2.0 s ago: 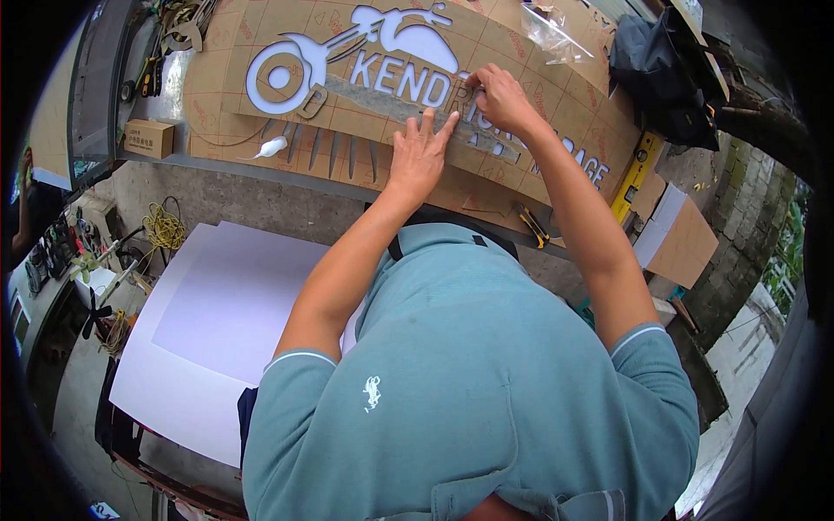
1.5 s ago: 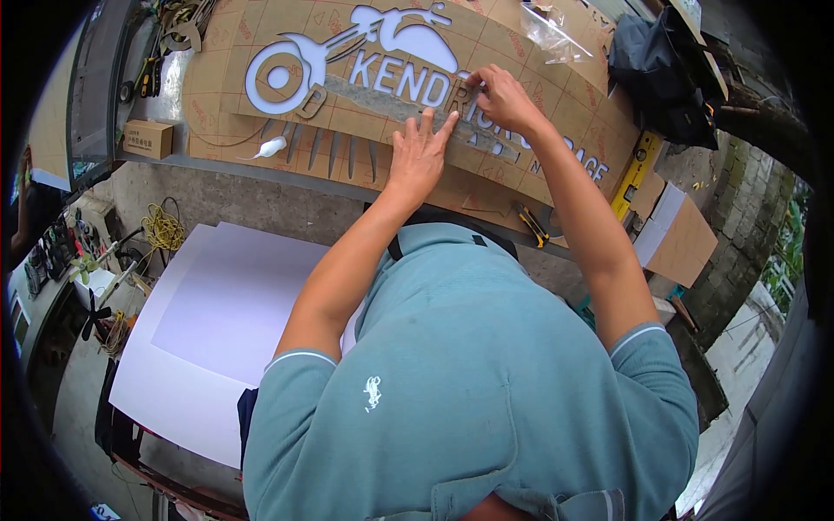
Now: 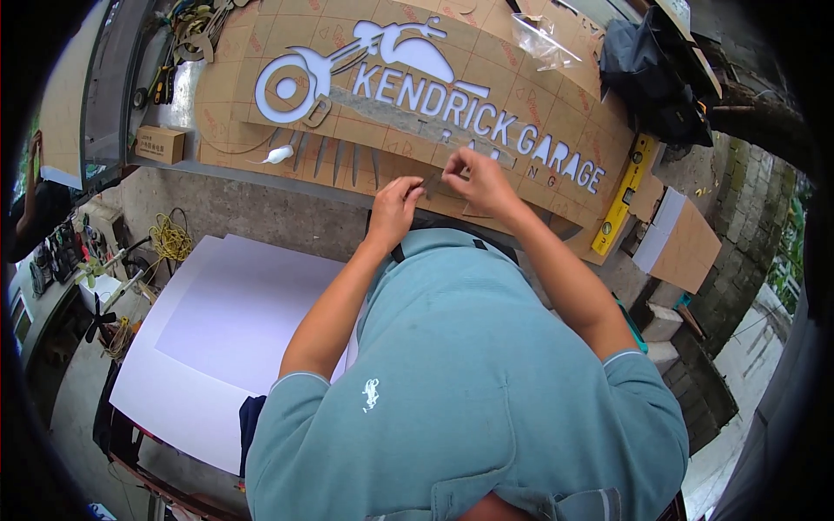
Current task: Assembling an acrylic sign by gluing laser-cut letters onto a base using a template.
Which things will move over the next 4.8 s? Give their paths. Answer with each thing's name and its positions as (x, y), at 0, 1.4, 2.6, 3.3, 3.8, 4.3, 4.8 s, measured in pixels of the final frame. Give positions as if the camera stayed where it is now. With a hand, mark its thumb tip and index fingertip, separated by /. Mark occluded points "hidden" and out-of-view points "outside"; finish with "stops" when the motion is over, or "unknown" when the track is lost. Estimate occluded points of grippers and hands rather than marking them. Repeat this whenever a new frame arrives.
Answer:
white glue bottle: (279, 155) (480, 172) (502, 169) (497, 167) (495, 167) (495, 170) (525, 171)
paper-backed acrylic letter R: (433, 182) hidden (403, 180) stops
left hand: (423, 189)/(419, 178) (473, 181)/(465, 160) (446, 99)/(422, 88) stops
right hand: (447, 177)/(453, 170) (471, 188)/(476, 162) (492, 176)/(499, 163) (490, 173)/(496, 160) (489, 174)/(493, 161) (487, 177)/(491, 164) (515, 174)/(518, 162)

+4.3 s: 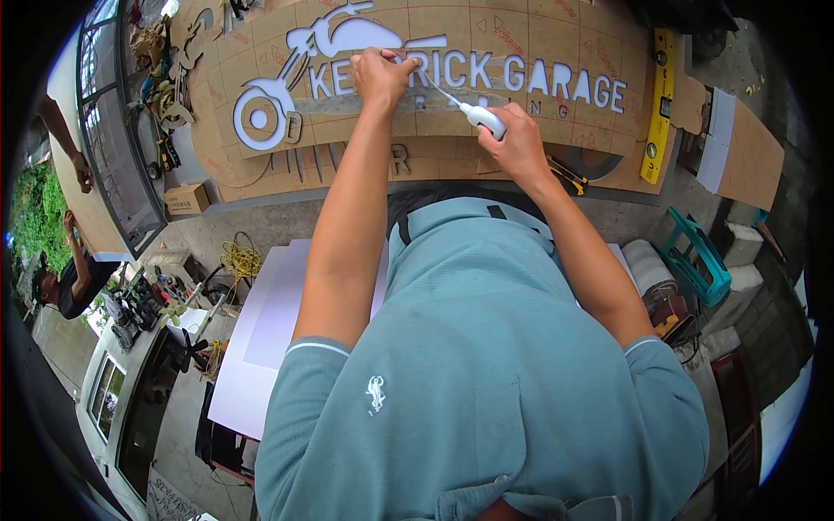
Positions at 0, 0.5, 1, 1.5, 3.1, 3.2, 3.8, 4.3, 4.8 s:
white glue bottle: (485, 120) (515, 113) (502, 113) (409, 120) (365, 130) (366, 130) (364, 131) (363, 132) (336, 172)
left hand: (416, 62)/(390, 59) (416, 63)/(390, 61) (417, 62)/(390, 58) (427, 131)/(421, 109) (385, 130)/(374, 113) (385, 130)/(374, 113) unknown
right hand: (482, 129)/(485, 114) (510, 117)/(512, 102) (499, 122)/(499, 102) (424, 128)/(419, 105) (454, 89)/(428, 62) (454, 89)/(428, 62) unknown

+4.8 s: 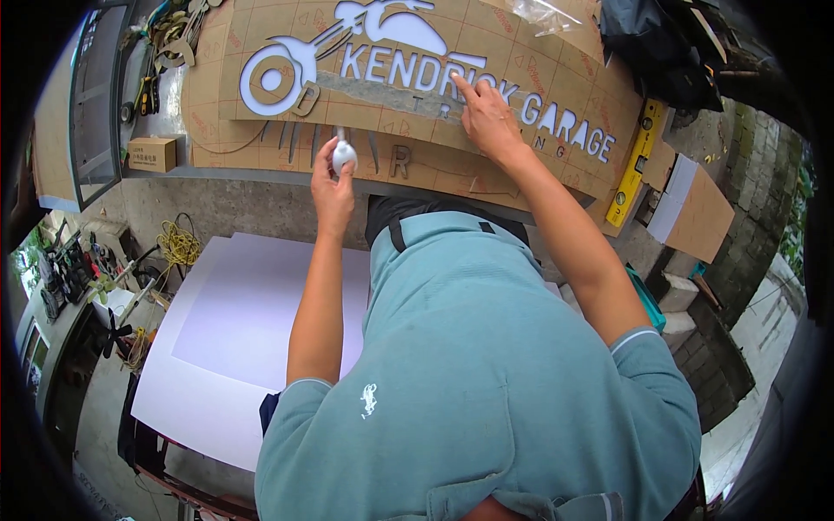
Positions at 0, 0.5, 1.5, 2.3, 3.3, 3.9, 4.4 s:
paper-backed acrylic letter R: (400, 162) (400, 162) (395, 155) outside outside stops
left hand: (351, 159)/(339, 141) (339, 153)/(326, 141) (395, 157)/(370, 150) outside outside outside outside
right hand: (470, 108)/(457, 75) (511, 116)/(515, 96) (559, 200)/(562, 199) (485, 83)/(484, 75) outside outside outside

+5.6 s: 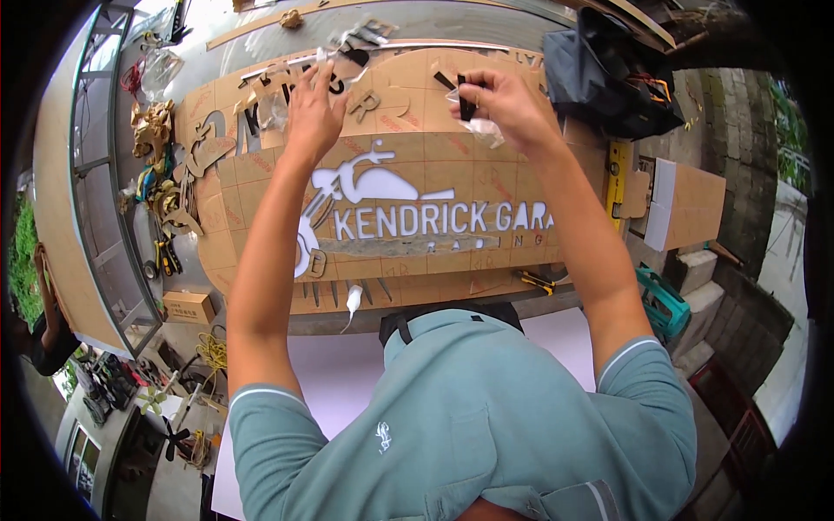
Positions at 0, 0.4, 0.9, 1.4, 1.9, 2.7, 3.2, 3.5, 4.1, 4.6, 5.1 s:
paper-backed acrylic letter A: (465, 99) (508, 197) (513, 210) (496, 231) (532, 284) (573, 332) (593, 357) (589, 332) (550, 314) (537, 279) (513, 208)
tiny inner piece of letter A: hidden hidden hidden hidden hidden (492, 330) hidden hidden hidden hidden (465, 291)
clear tape strip with black letters: (344, 65) (329, 70) (330, 67) (336, 66) (332, 93) stops
left hand: (342, 95)/(330, 63) (317, 88)/(313, 73) (322, 75)/(313, 65) (334, 66)/(326, 65) (407, 133)/(410, 125) (489, 338)/(491, 325) (499, 367)/(512, 358) (490, 369)/(493, 362) (532, 308)/(529, 309) (523, 281)/(513, 286) (466, 294)/(476, 281)
right hand: (460, 86)/(455, 86) (506, 180)/(494, 172) (511, 196)/(497, 189) (495, 223)/(485, 215) (528, 280)/(526, 272) (584, 360)/(579, 352) (592, 362)/(588, 354) (584, 341)/(586, 332) (556, 326)/(555, 319) (540, 264)/(536, 258) (517, 188)/(515, 180)

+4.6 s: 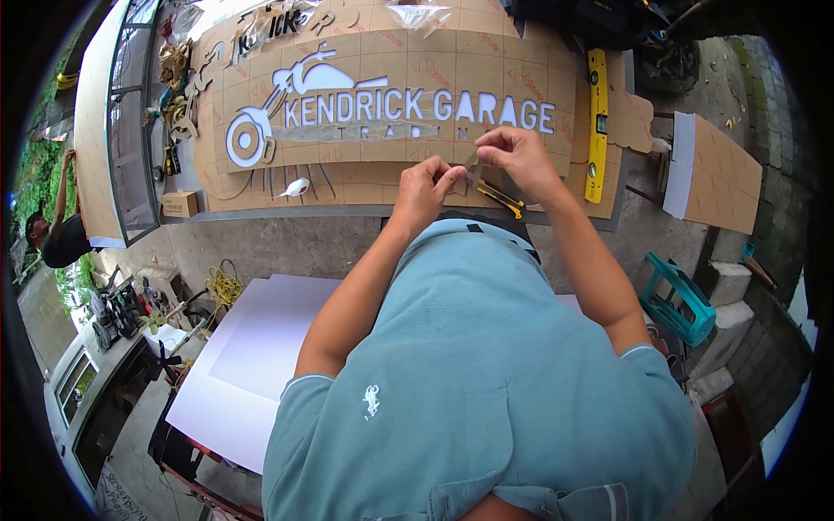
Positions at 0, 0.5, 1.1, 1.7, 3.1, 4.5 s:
paper-backed acrylic letter A: (474, 167) (467, 108) stops
tiny inner piece of letter A: hidden (406, 189) (413, 184) (417, 185) (469, 137) (467, 103)
left hand: (460, 170)/(452, 180) (407, 192)/(419, 179) (411, 183)/(416, 170) (414, 185)/(420, 170) (467, 146)/(468, 127) (434, 166)/(430, 166)
right hand: (480, 151)/(478, 146) (472, 87)/(470, 80) (465, 93)/(465, 88) (468, 92)/(470, 88) (470, 137)/(472, 139) (469, 102)/(472, 99)

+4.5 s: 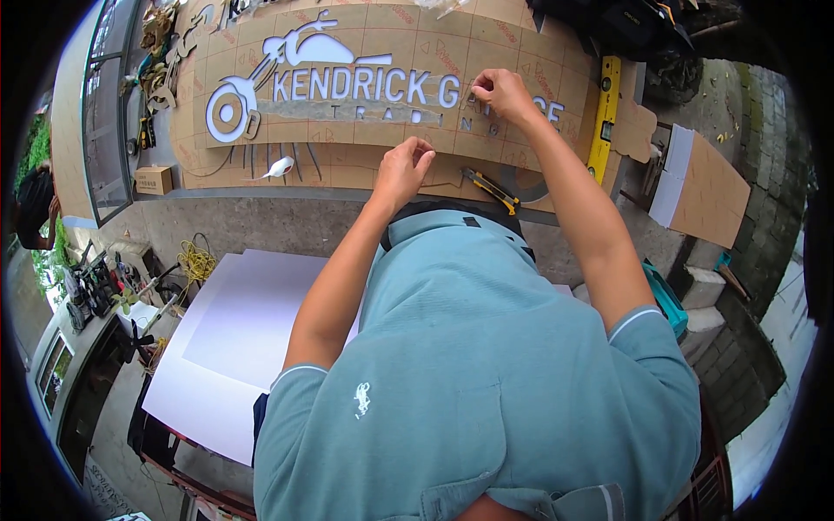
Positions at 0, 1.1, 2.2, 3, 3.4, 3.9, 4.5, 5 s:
left hand: (432, 154)/(427, 153) (446, 143)/(451, 114) (447, 142)/(460, 111) (453, 144)/(464, 109) (454, 145)/(464, 109) (454, 144)/(464, 108) (457, 139)/(462, 108) (468, 99)/(463, 92)
right hand: (475, 89)/(477, 87) (489, 119)/(473, 102) (491, 132)/(480, 111) (486, 86)/(479, 80) (485, 92)/(480, 85) (489, 87)/(480, 81) (495, 90)/(481, 78) (498, 97)/(484, 84)

